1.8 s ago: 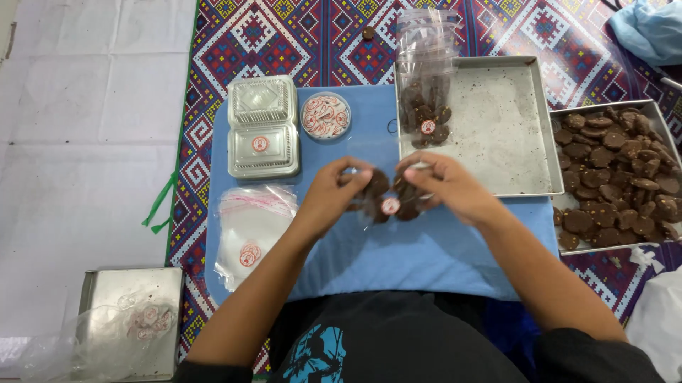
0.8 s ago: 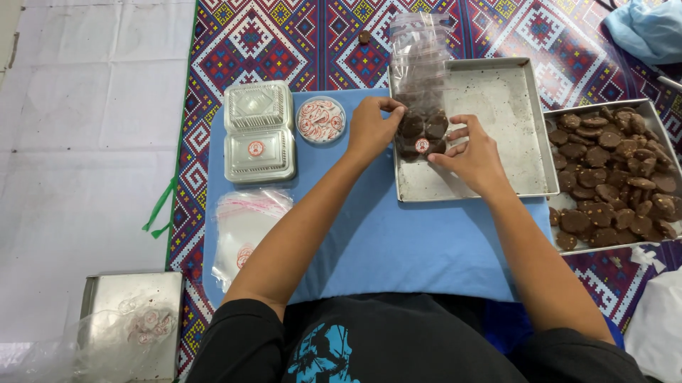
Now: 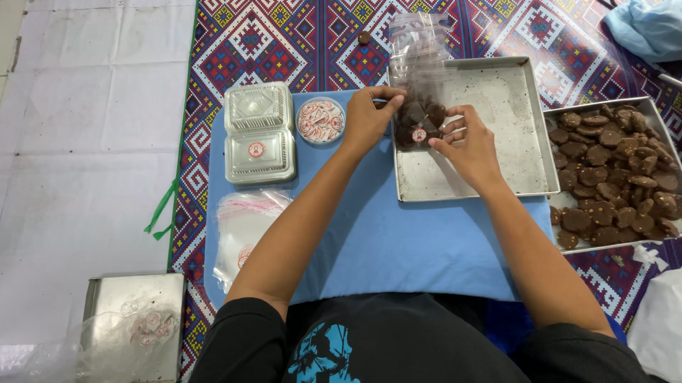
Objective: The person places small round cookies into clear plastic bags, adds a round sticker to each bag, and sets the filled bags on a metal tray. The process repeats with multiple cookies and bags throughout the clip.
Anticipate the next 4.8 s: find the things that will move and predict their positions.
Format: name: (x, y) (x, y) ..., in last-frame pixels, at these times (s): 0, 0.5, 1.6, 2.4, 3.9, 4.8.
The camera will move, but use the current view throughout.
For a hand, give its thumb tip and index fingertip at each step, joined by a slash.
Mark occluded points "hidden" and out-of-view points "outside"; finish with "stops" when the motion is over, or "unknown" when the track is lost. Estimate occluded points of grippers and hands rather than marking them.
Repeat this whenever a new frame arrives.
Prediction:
clear bag filled with cookies: (420, 122) (420, 122) (422, 131) (423, 139) stops
clear plastic bag with round sticker: hidden hidden (258, 234) (257, 234) (365, 186) (379, 206)
clear plastic bag with round sticker: hidden hidden hidden hidden (288, 233) (260, 239)
left hand: (401, 98)/(402, 94) (402, 96)/(400, 93) (286, 268)/(260, 221) (272, 248)/(265, 250) (309, 197)/(287, 175) (238, 230)/(219, 217)
right hand: (430, 143)/(447, 115) (431, 151)/(449, 120) (424, 162)/(449, 124) (424, 161)/(453, 122) (388, 166)/(390, 159) (401, 170)/(399, 168)

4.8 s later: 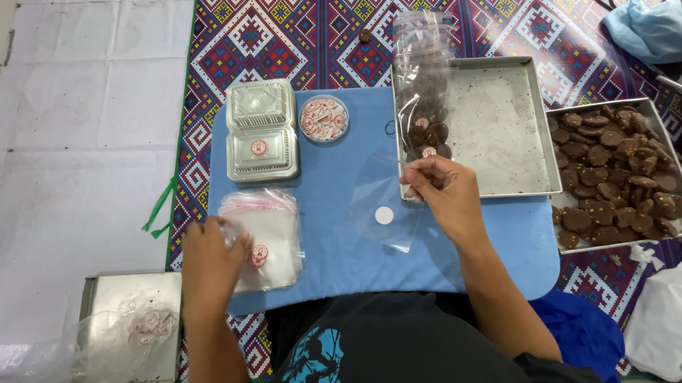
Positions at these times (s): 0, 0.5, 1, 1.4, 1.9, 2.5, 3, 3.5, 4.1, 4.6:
clear plastic bag with round sticker: (385, 207) (373, 217) (376, 226) (378, 226) (383, 219) (370, 168) (365, 176) (373, 193) (369, 197) (361, 211)
left hand: (242, 232)/(223, 219) (375, 187)/(373, 181) (379, 189)/(369, 184) (388, 194)/(368, 195) (393, 205)/(365, 203) (389, 222)/(367, 186) (374, 221)/(371, 184) (366, 208)/(369, 185) (347, 196)/(351, 177) (344, 208)/(345, 195)
right hand: (407, 172)/(405, 170) (396, 193)/(390, 191) (393, 195)/(393, 179) (393, 195)/(391, 196) (389, 216)/(389, 196) (393, 186)/(407, 180) (373, 199)/(387, 179) (375, 200)/(402, 168) (369, 233)/(358, 211) (361, 235)/(362, 235)

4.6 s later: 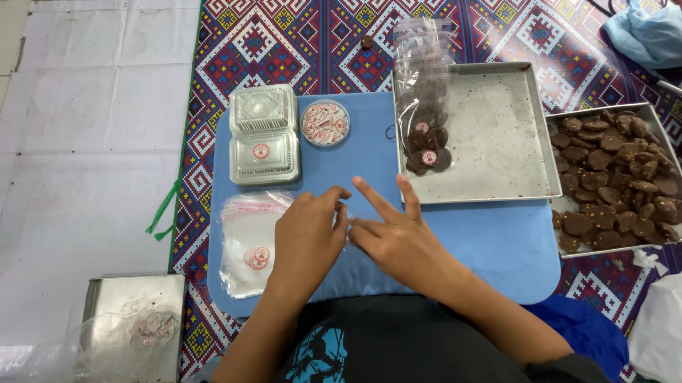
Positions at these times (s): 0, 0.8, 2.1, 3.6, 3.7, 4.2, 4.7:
clear plastic bag with round sticker: (361, 212) (362, 211) (355, 213) (357, 176) (356, 177) (356, 181) (356, 184)
left hand: (344, 209)/(345, 197) (347, 212)/(334, 188) (318, 201)/(326, 201) (349, 207)/(339, 178) (348, 204)/(340, 177) stops
right hand: (361, 236)/(362, 236) (407, 196)/(394, 211) (398, 233)/(364, 222) (357, 224)/(349, 189) (356, 225)/(349, 191) (365, 239)/(359, 208) (618, 174)/(647, 158)

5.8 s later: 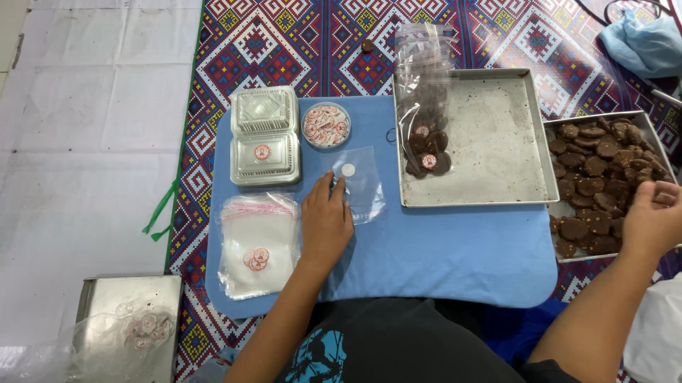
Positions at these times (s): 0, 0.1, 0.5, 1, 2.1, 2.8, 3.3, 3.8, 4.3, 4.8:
round chocolate cookie: hidden (653, 177) (497, 173) (374, 214) (363, 183) (364, 167) stops
left hand: (345, 204)/(340, 178) (345, 204)/(340, 178) (348, 207)/(346, 191) (354, 205)/(349, 199) (355, 217)/(354, 185) (357, 218)/(351, 180) (368, 221)/(337, 179) stops
right hand: (647, 191)/(655, 190) (669, 183)/(658, 180) (502, 173)/(494, 173) (372, 215)/(373, 206) (376, 230)/(364, 195) (365, 213)/(362, 180) (605, 172)/(615, 153) (623, 217)/(640, 208) (635, 213)/(652, 208) (672, 205)/(671, 193)

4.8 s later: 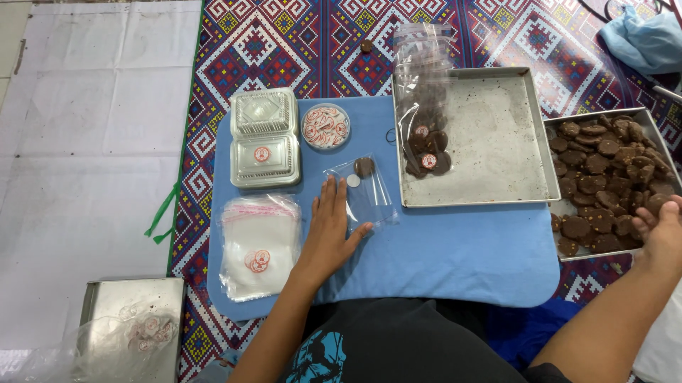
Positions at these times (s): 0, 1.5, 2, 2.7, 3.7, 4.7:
round chocolate cookie: (661, 204) (362, 205) (354, 200) (349, 195) (341, 176) (341, 175)
left hand: (371, 224)/(339, 180) (361, 218)/(357, 194) (357, 224)/(349, 187) (362, 227)/(336, 180) stops
right hand: (674, 203)/(673, 191) (374, 224)/(366, 210) (385, 228)/(365, 201) (377, 228)/(358, 205) (361, 225)/(350, 185) (559, 132)/(579, 126)

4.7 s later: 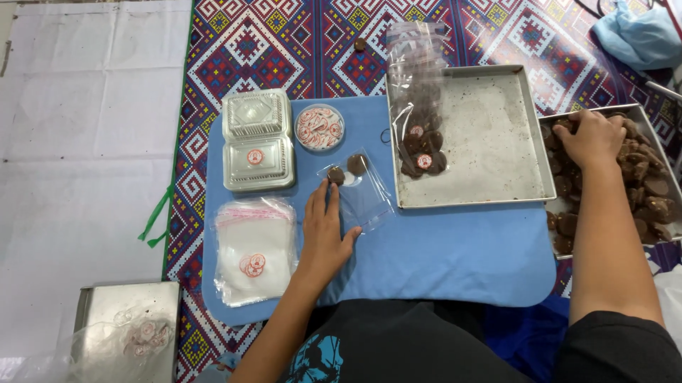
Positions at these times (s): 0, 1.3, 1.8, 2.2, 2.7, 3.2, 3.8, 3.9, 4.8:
round chocolate cookie: hidden (378, 212) (363, 200) (347, 195) (343, 191) hidden hidden hidden hidden
round chocolate cookie: hidden hidden hidden hidden hidden hidden (654, 172) (657, 173) (393, 221)
left hand: (359, 229)/(332, 185) (360, 232)/(331, 180) (360, 235)/(329, 182) (361, 235)/(330, 182) (361, 231)/(349, 188) (370, 233)/(346, 187) (368, 235)/(345, 189) (369, 236)/(345, 190) (357, 216)/(345, 179)
right hand: (556, 127)/(576, 122) (386, 219)/(378, 210) (388, 232)/(374, 205) (380, 229)/(359, 202) (412, 217)/(395, 204) (628, 166)/(653, 150) (657, 178)/(667, 164) (659, 175)/(671, 159) (402, 229)/(398, 203)

